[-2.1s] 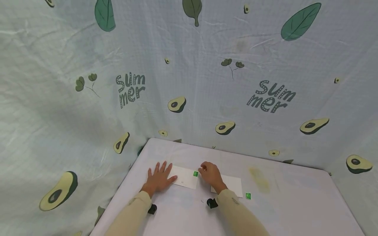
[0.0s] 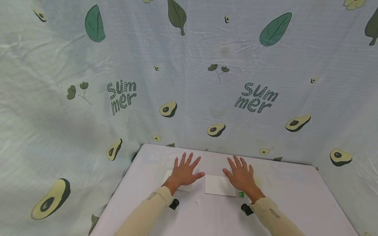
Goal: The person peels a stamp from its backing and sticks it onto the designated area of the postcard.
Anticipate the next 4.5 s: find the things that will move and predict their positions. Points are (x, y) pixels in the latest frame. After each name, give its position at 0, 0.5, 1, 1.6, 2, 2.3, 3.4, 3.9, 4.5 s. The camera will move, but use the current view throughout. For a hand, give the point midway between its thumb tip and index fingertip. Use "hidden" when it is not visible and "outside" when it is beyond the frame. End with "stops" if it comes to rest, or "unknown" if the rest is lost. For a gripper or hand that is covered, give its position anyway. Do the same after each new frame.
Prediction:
small green stamp: (241, 194) (241, 194) (241, 194) (241, 194) (241, 195) (243, 193) (249, 185) (249, 180) hidden

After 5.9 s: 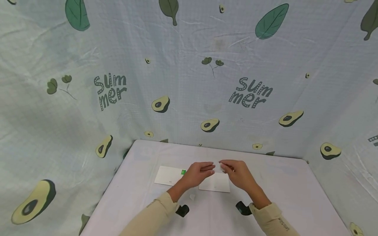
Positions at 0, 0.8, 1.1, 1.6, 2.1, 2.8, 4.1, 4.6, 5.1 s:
right hand: (218, 164) (218, 165) (220, 167) (218, 172) (219, 173) (219, 174) (218, 174) (220, 169) (219, 170)

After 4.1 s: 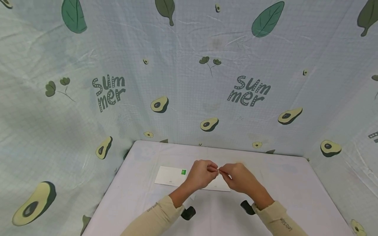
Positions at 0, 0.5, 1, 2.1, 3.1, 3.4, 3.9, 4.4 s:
small green stamp: hidden (220, 164) (220, 163) (220, 161) (216, 161) (214, 159) stops
thin stamp backing: hidden hidden hidden hidden (248, 172) (254, 175) (260, 183) hidden
left hand: (216, 171) (216, 166) (216, 166) (216, 160) (212, 160) (211, 159) stops
right hand: (217, 173) (219, 168) (219, 168) (219, 165) (238, 164) (244, 165) (252, 174) (253, 179)

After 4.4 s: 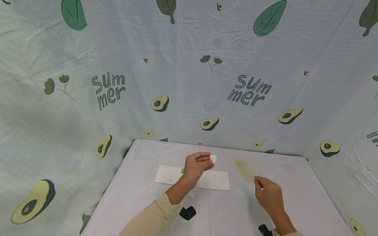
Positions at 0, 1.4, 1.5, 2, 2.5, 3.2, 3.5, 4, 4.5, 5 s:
small green stamp: (213, 159) (223, 167) (223, 167) (222, 168) (224, 169) (222, 170) (222, 169) (227, 170) (228, 172) (229, 172)
left hand: (209, 158) (219, 166) (219, 167) (220, 167) (221, 169) (220, 172) (218, 170) (207, 172) (203, 176) (202, 177)
right hand: (253, 179) (227, 172) (226, 171) (221, 171) (222, 170) (221, 167) (221, 167) (225, 169) (226, 172) (226, 173)

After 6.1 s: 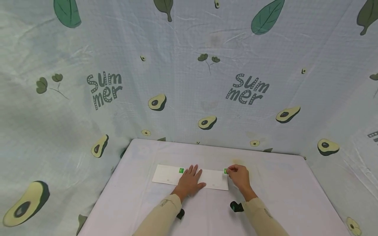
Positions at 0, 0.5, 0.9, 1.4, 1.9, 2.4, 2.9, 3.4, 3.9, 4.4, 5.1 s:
right hand: (225, 170) (225, 171) (224, 172) (224, 173) (223, 174) (223, 174) (223, 174) (224, 173) (223, 173) (225, 173) (223, 177)

